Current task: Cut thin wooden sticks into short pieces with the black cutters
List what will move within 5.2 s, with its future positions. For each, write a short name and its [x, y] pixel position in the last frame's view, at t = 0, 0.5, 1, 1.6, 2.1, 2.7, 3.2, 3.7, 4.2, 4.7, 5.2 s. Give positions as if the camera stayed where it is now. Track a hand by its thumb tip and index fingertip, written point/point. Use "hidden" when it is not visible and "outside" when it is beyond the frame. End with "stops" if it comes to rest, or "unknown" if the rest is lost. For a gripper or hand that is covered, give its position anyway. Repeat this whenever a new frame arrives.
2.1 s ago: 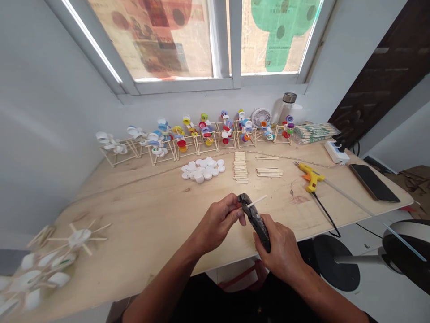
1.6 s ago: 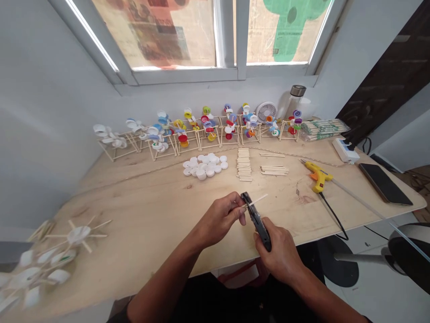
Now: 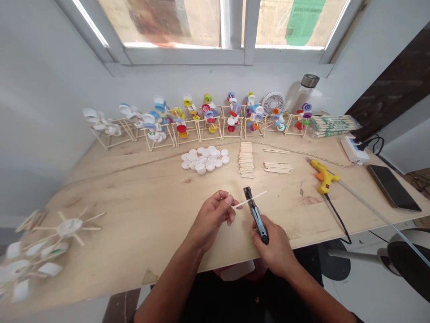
black cutters: [257, 215] [259, 217] [257, 220] [259, 227] [259, 231] [261, 233] [261, 234] [261, 233] [260, 232] [256, 221] [254, 217]
thin wooden stick: [249, 200] [250, 204] [255, 202] [258, 205] [260, 208] [263, 210] [264, 213] [264, 214] [263, 213] [257, 201] [253, 196]
left hand: [235, 199]/[232, 202] [245, 212]/[240, 212] [246, 212]/[248, 213] [242, 212]/[246, 213] [245, 212]/[246, 213] [247, 219]/[246, 228] [250, 221]/[249, 230] [251, 222]/[250, 229] [250, 219]/[250, 229] [244, 207]/[242, 217] [242, 201]/[241, 205]
right hand: [254, 232]/[254, 232] [255, 236]/[253, 234] [255, 240]/[251, 236] [255, 255]/[250, 245] [254, 259]/[249, 249] [262, 252]/[258, 242] [264, 251]/[258, 239] [264, 249]/[258, 233] [265, 249]/[258, 234] [258, 239]/[255, 232] [253, 230]/[251, 229]

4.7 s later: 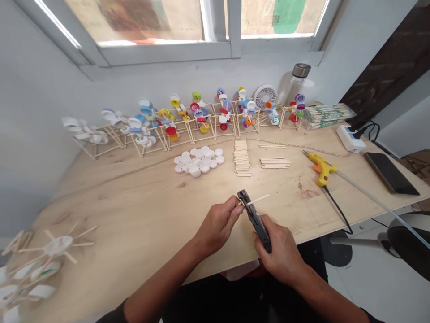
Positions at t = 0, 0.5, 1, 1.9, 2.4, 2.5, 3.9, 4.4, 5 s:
black cutters: [255, 221] [253, 216] [249, 212] [261, 230] [263, 238] [263, 238] [261, 230] [261, 232] [262, 233]
thin wooden stick: [255, 201] [250, 195] [247, 192] [260, 207] [265, 219] [266, 223] [260, 212] [262, 211] [263, 216]
left hand: [242, 209]/[240, 219] [239, 201]/[238, 206] [236, 200]/[237, 200] [246, 217]/[245, 220] [253, 230]/[253, 239] [254, 233]/[254, 243] [249, 220]/[245, 230] [244, 224]/[249, 217] [252, 226]/[250, 238]
right hand: [259, 239]/[255, 232] [253, 230]/[251, 229] [251, 227]/[251, 227] [259, 254]/[255, 245] [267, 258]/[260, 245] [268, 257]/[260, 241] [263, 251]/[261, 248] [262, 252]/[259, 246] [266, 253]/[265, 248]

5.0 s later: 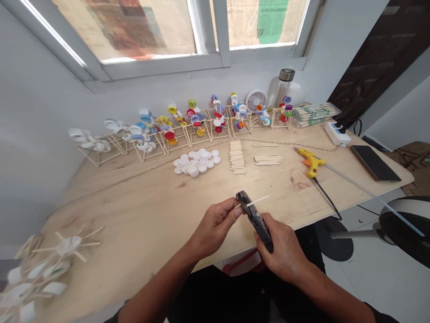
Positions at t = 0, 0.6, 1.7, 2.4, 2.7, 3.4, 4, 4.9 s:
black cutters: [255, 221] [248, 209] [246, 209] [247, 200] [250, 201] [250, 214] [249, 215] [284, 205]
thin wooden stick: [253, 202] [245, 191] [239, 189] [245, 183] [245, 187] [246, 197] [248, 194] [256, 213]
short wooden stick piece: hidden hidden hidden [229, 191] [221, 184] hidden hidden hidden
left hand: [243, 210]/[242, 222] [237, 197]/[238, 207] [231, 195]/[231, 202] [232, 193]/[232, 200] [225, 186]/[227, 191] [248, 188]/[246, 196] [253, 197]/[251, 202] [254, 214]/[255, 215]
right hand: [260, 237]/[258, 233] [251, 224]/[252, 221] [250, 221]/[249, 220] [248, 217]/[248, 217] [251, 221]/[246, 218] [258, 233]/[253, 228] [261, 235]/[255, 230] [282, 225]/[275, 217]

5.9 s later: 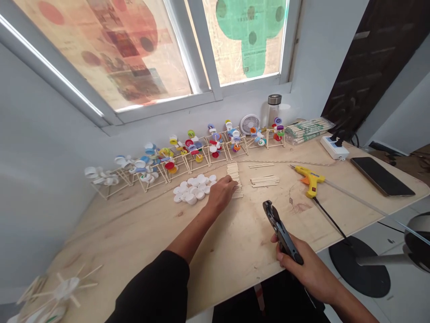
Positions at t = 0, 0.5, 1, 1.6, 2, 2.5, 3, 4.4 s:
black cutters: [283, 233] [270, 242] [267, 292] [429, 295] outside outside outside [320, 237]
right hand: [279, 253]/[272, 245] [266, 272]/[252, 253] outside/[249, 310] [400, 321]/[369, 284] outside/[428, 300] outside/[412, 287] [407, 301]/[383, 267] [316, 256]/[302, 245]

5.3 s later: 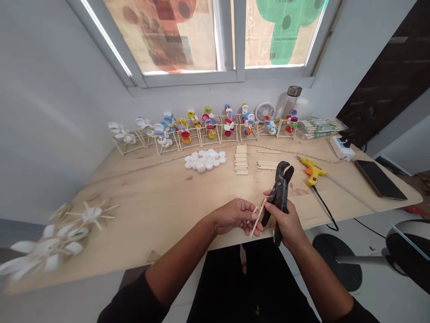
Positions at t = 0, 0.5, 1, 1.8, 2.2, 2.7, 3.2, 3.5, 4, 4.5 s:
black cutters: [280, 195] [287, 198] [293, 201] [296, 202] [289, 223] [267, 229] [261, 229] [260, 228] [263, 227] [261, 225]
thin wooden stick: [258, 218] [260, 220] [264, 222] [266, 223] [251, 207] [259, 205] [265, 212] [264, 213] [262, 210] [259, 208]
left hand: [261, 216]/[260, 222] [262, 220]/[269, 230] [264, 227]/[270, 238] [267, 232]/[270, 242] [253, 217]/[251, 226] [249, 216]/[249, 227] [249, 219]/[251, 231] [249, 220]/[250, 232] [254, 218]/[252, 229] [253, 216]/[251, 226]
right hand: [266, 201]/[266, 194] [268, 205]/[271, 198] [273, 208]/[277, 199] [275, 209]/[280, 200] [275, 235]/[273, 225] [262, 250]/[257, 237] [262, 245]/[257, 232] [261, 244]/[259, 237] [258, 243]/[256, 237] [256, 241]/[254, 236]

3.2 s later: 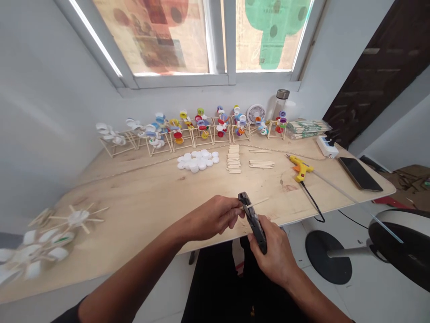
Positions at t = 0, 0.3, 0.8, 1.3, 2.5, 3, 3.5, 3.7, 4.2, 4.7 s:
black cutters: [253, 222] [252, 222] [254, 220] [253, 218] [242, 201] [242, 200] [244, 200] [244, 200] [243, 204] [243, 205]
thin wooden stick: [255, 204] [254, 204] [253, 202] [250, 200] [241, 183] [241, 181] [237, 183] [236, 184] [241, 186] [242, 186]
left hand: [240, 211]/[243, 223] [241, 211]/[241, 223] [245, 209]/[244, 221] [245, 208]/[242, 218] [230, 188]/[230, 197] [230, 186]/[230, 194] [225, 184]/[227, 189] [231, 189]/[229, 191] [227, 194]/[231, 196] [227, 195]/[231, 194]
right hand: [254, 236]/[249, 225] [253, 236]/[251, 230] [250, 235]/[249, 230] [248, 234]/[246, 229] [241, 213]/[242, 214] [240, 210]/[242, 212] [241, 211]/[242, 213] [241, 212]/[240, 212] [239, 219]/[238, 217] [239, 222]/[236, 219]

